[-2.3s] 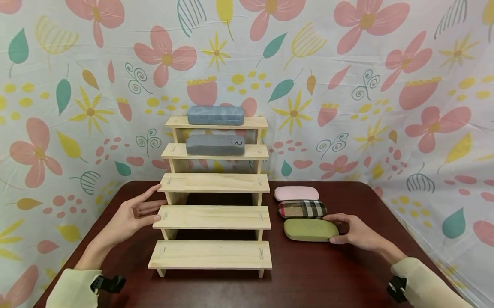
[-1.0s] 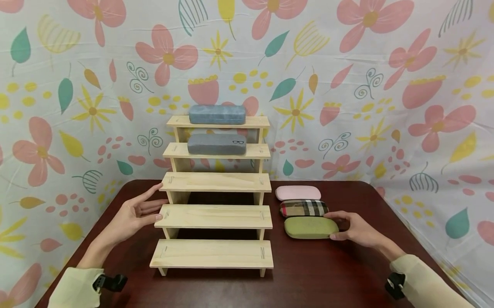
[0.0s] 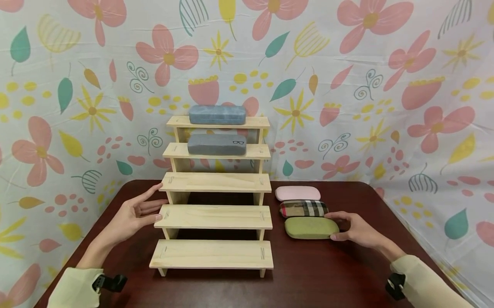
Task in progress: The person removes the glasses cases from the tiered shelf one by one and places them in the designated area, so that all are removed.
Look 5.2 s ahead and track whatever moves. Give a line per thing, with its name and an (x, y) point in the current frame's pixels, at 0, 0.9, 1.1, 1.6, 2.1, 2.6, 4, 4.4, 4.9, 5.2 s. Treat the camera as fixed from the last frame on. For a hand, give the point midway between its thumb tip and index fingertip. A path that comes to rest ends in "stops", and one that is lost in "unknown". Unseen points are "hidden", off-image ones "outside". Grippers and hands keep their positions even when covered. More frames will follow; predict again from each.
right hand: (335, 225) (339, 222) (341, 218) (335, 200) (315, 180) (288, 160) (246, 142) (239, 141) stops

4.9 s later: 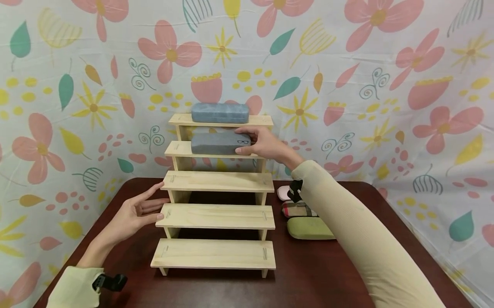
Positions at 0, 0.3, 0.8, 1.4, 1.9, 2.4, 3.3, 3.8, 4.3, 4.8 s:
gray glasses case with glasses logo: (221, 143) (222, 144) (222, 144) (223, 144) (223, 146) (231, 147) (259, 149) (275, 154) (292, 165) (307, 178)
right hand: (244, 141) (243, 140) (243, 141) (245, 141) (245, 141) (252, 142) (281, 146) (298, 152) (315, 164) (331, 177)

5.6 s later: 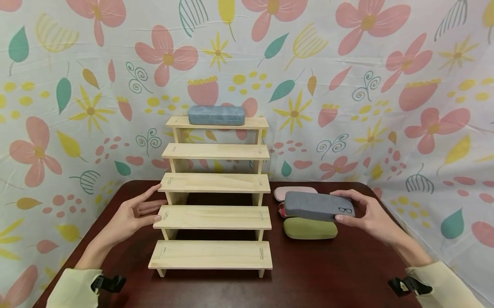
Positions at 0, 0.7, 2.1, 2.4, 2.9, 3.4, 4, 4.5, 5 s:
gray glasses case with glasses logo: (319, 207) (324, 229) (322, 253) stops
right hand: (342, 205) (346, 225) (343, 247) stops

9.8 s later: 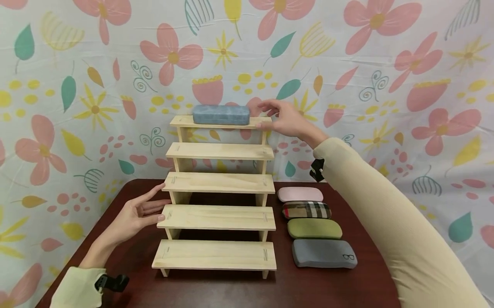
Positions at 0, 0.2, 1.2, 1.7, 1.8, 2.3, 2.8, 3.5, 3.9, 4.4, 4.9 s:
mottled blue glasses case: (222, 115) (222, 115) (222, 115) (224, 117) (224, 117) (228, 117) (229, 118) (233, 120) (238, 124) (250, 133) (270, 144)
right hand: (265, 117) (257, 116) (251, 117) (250, 115) (247, 115) (246, 114) (248, 115) (253, 118) (258, 122) (272, 130) (292, 142)

